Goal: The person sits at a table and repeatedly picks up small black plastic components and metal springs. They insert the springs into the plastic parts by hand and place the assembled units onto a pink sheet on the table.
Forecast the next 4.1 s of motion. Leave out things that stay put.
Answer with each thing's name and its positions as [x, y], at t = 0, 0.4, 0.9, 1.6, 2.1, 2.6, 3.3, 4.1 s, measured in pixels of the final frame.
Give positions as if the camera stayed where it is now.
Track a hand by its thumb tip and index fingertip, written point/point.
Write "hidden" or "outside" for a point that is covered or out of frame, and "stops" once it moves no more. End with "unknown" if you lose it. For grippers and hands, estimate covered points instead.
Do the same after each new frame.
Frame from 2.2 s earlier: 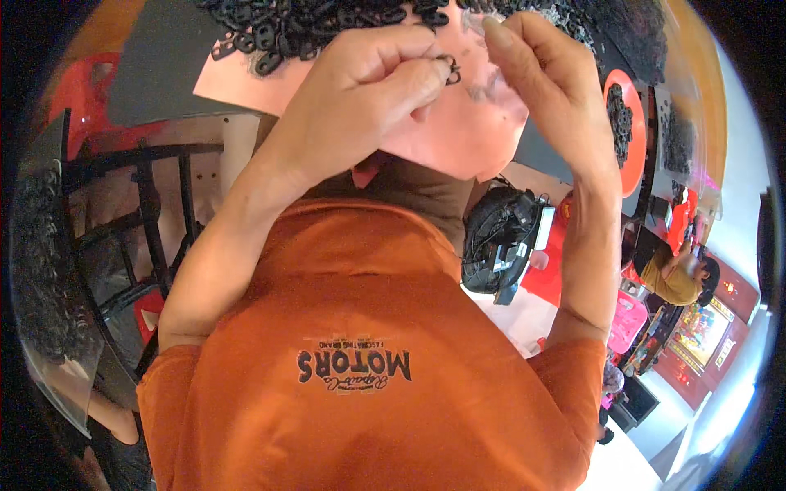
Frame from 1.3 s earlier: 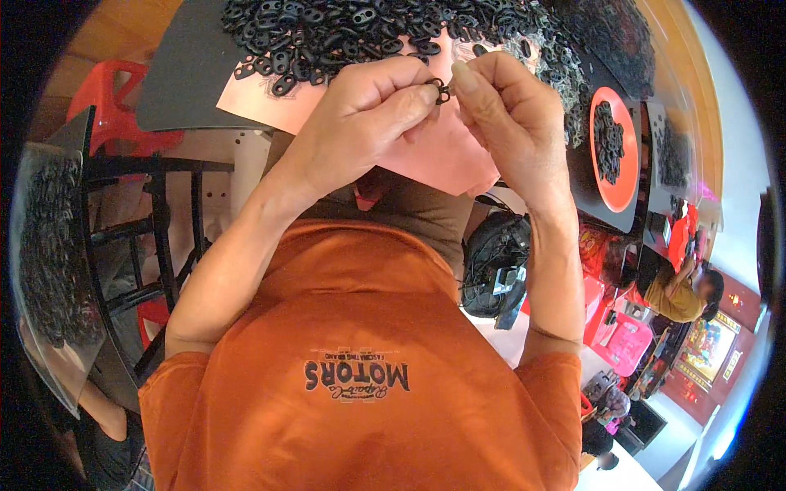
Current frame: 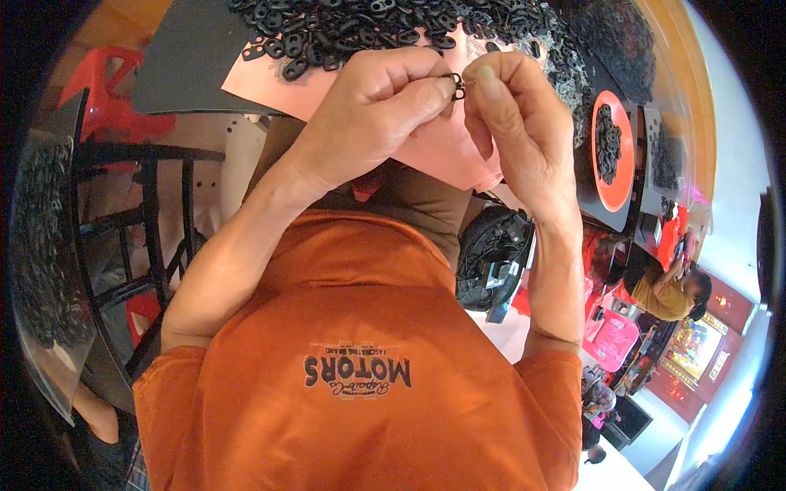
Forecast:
black plastic cord-lock insert: [456, 86] [456, 93] [457, 107] [441, 117] [445, 112] [444, 112] [444, 99] [449, 94]
small metal spring: [468, 83] hidden hidden hidden [461, 110] [458, 112] [459, 97] [463, 92]
black oval cord-lock housing: hidden hidden hidden hidden hidden [453, 41] [459, 40] [479, 92]
left hand: [449, 85]/[444, 110] [449, 98]/[448, 116] [448, 111]/[440, 128] [432, 117]/[415, 130] [432, 109]/[422, 134] [432, 111]/[416, 133] [432, 98]/[427, 121] [445, 90]/[435, 115]
right hand: [477, 82]/[471, 84] [469, 89]/[469, 89] [467, 105]/[472, 106] [446, 117]/[449, 114] [457, 54]/[442, 40] [470, 57]/[467, 43] [459, 48]/[476, 56] [490, 70]/[478, 101]

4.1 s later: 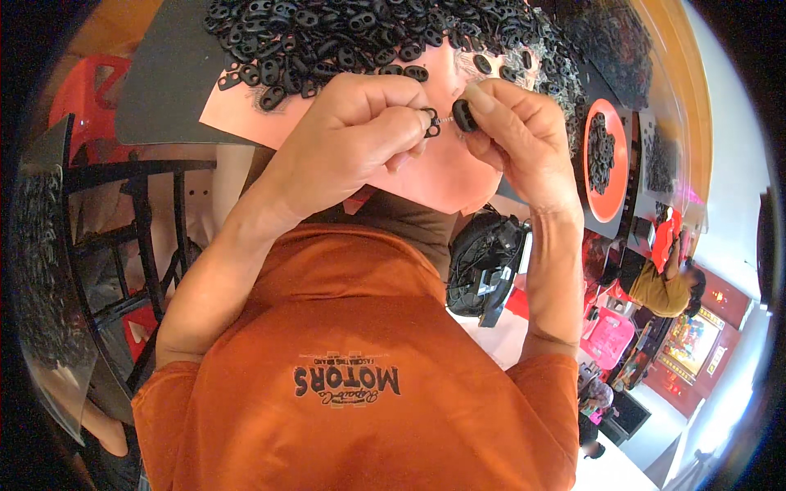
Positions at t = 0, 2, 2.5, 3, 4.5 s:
black oval cord-lock housing: [464, 115] [436, 108] [449, 111] [462, 114] [446, 130]
left hand: [427, 119]/[417, 145] [421, 133]/[414, 162] [409, 123]/[412, 146] [418, 121]/[415, 143] [430, 126]/[417, 159]
right hand: [476, 93]/[464, 125] [448, 104]/[429, 107] [441, 116]/[435, 126] [472, 101]/[457, 121] [397, 173]/[440, 110]

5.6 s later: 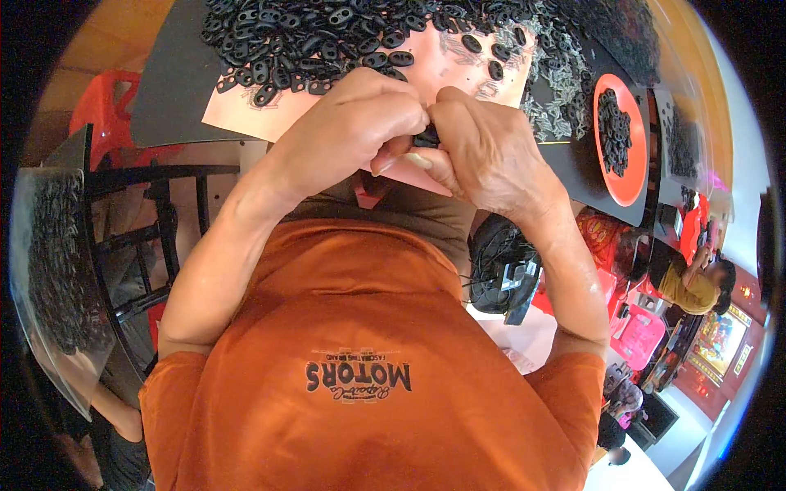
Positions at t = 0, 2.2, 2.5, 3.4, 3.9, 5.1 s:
left hand: [422, 120]/[405, 149] [429, 105]/[407, 130] [421, 105]/[401, 129] [420, 126]/[397, 151] [421, 150]/[382, 162] [419, 152]/[389, 169]
right hand: [400, 170]/[441, 123] [583, 111]/[584, 115] [551, 100]/[558, 93] [489, 89]/[483, 65] [463, 63]/[461, 49] [438, 56]/[436, 41]

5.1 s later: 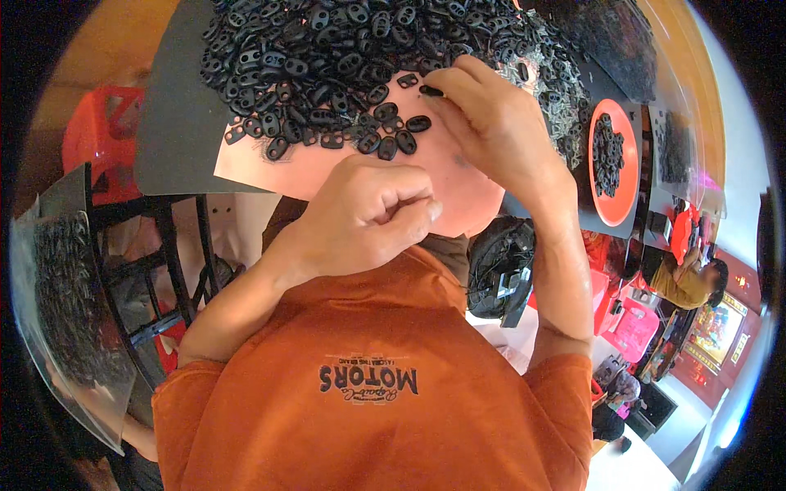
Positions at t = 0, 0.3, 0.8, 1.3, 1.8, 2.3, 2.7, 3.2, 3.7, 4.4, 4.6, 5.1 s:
black oval cord-lock housing: [431, 91] [446, 134] [420, 142] [427, 160] [434, 162] [430, 158] [436, 94] [409, 81] [407, 76] [405, 70] [407, 60] [416, 82]
left hand: [427, 207]/[400, 221] [430, 172]/[423, 184] [419, 151]/[431, 163] [414, 158]/[430, 165] [417, 152]/[429, 179] [411, 156]/[423, 183] [435, 188]/[418, 203] [435, 201]/[404, 215] [433, 197]/[397, 209] [433, 197]/[402, 209] [433, 195]/[403, 210] [398, 124]/[392, 143]
right hand: [443, 101]/[441, 85] [453, 147]/[456, 131] [437, 178]/[431, 139] [450, 181]/[453, 145] [435, 181]/[442, 145] [430, 173]/[436, 143] [444, 111]/[447, 101] [431, 96]/[428, 78] [409, 83]/[418, 74] [415, 81]/[430, 76] [416, 76]/[433, 75] [427, 82]/[435, 98]

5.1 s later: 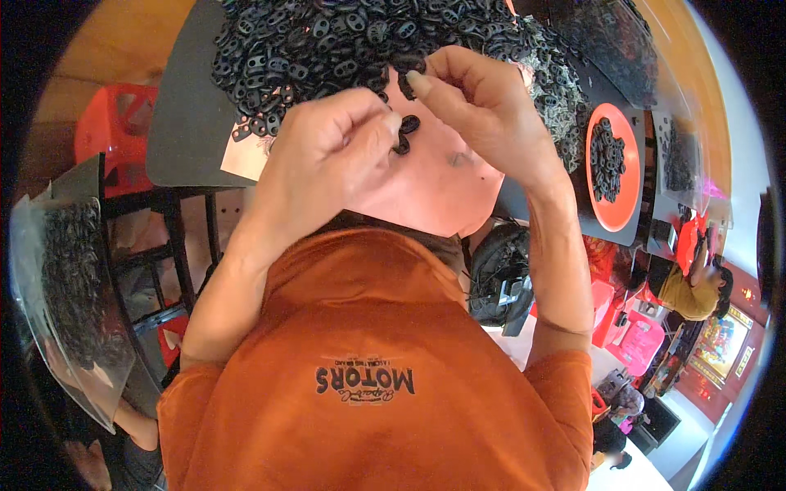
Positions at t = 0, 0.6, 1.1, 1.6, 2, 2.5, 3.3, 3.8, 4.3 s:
black oval cord-lock housing: [407, 85] hidden hidden hidden [494, 117] hidden hidden hidden hidden
black plastic cord-lock insert: hidden hidden hidden hidden [430, 131] [446, 187] [439, 181] stops
left hand: [389, 124]/[384, 142] [382, 73]/[388, 105] [387, 86]/[393, 108] [405, 97]/[393, 111] [414, 142]/[399, 159] [438, 184]/[421, 195] [428, 177]/[415, 190] stops
right hand: [415, 84]/[426, 99] [394, 70]/[403, 71] [413, 74]/[416, 80] [425, 83]/[432, 87] [509, 127]/[504, 116] [484, 129]/[476, 112] [468, 118]/[465, 106] [490, 128]/[488, 116] [481, 127]/[490, 122]

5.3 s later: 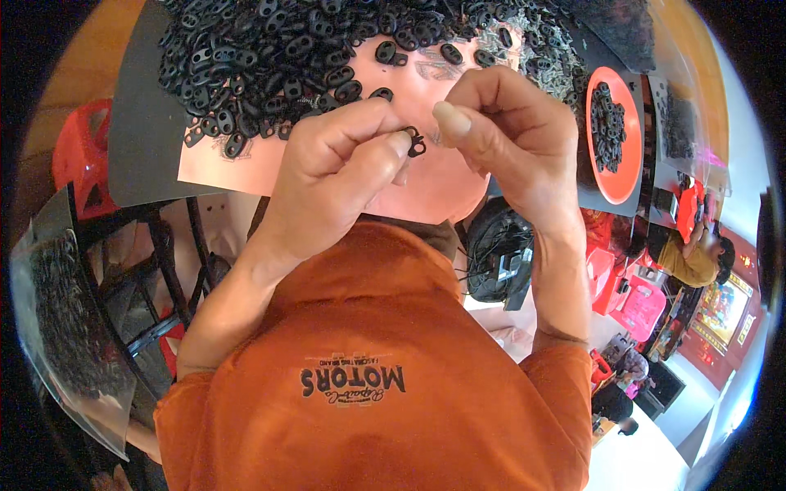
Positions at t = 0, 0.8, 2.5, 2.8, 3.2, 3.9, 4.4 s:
black plastic cord-lock insert: [414, 142] [418, 138] [424, 169] [420, 170] [424, 178] [419, 175] [417, 174]
small metal spring: [435, 112] [428, 132] [440, 166] [437, 168] [440, 175] [435, 172] [435, 170]
small black plastic piece: [399, 59] [399, 59] [399, 59] [399, 59] [380, 67] [392, 63] hidden
left hand: [398, 141]/[406, 160] [406, 140]/[406, 156] [409, 172]/[400, 181] [403, 174]/[401, 187] [402, 181]/[403, 188] [401, 177]/[388, 186] [400, 175]/[382, 186]
right hand: [444, 115]/[445, 119] [432, 123]/[438, 132] [459, 117]/[452, 115] [426, 58]/[414, 41] [421, 100]/[397, 68] [398, 67]/[402, 51] [404, 58]/[403, 40]

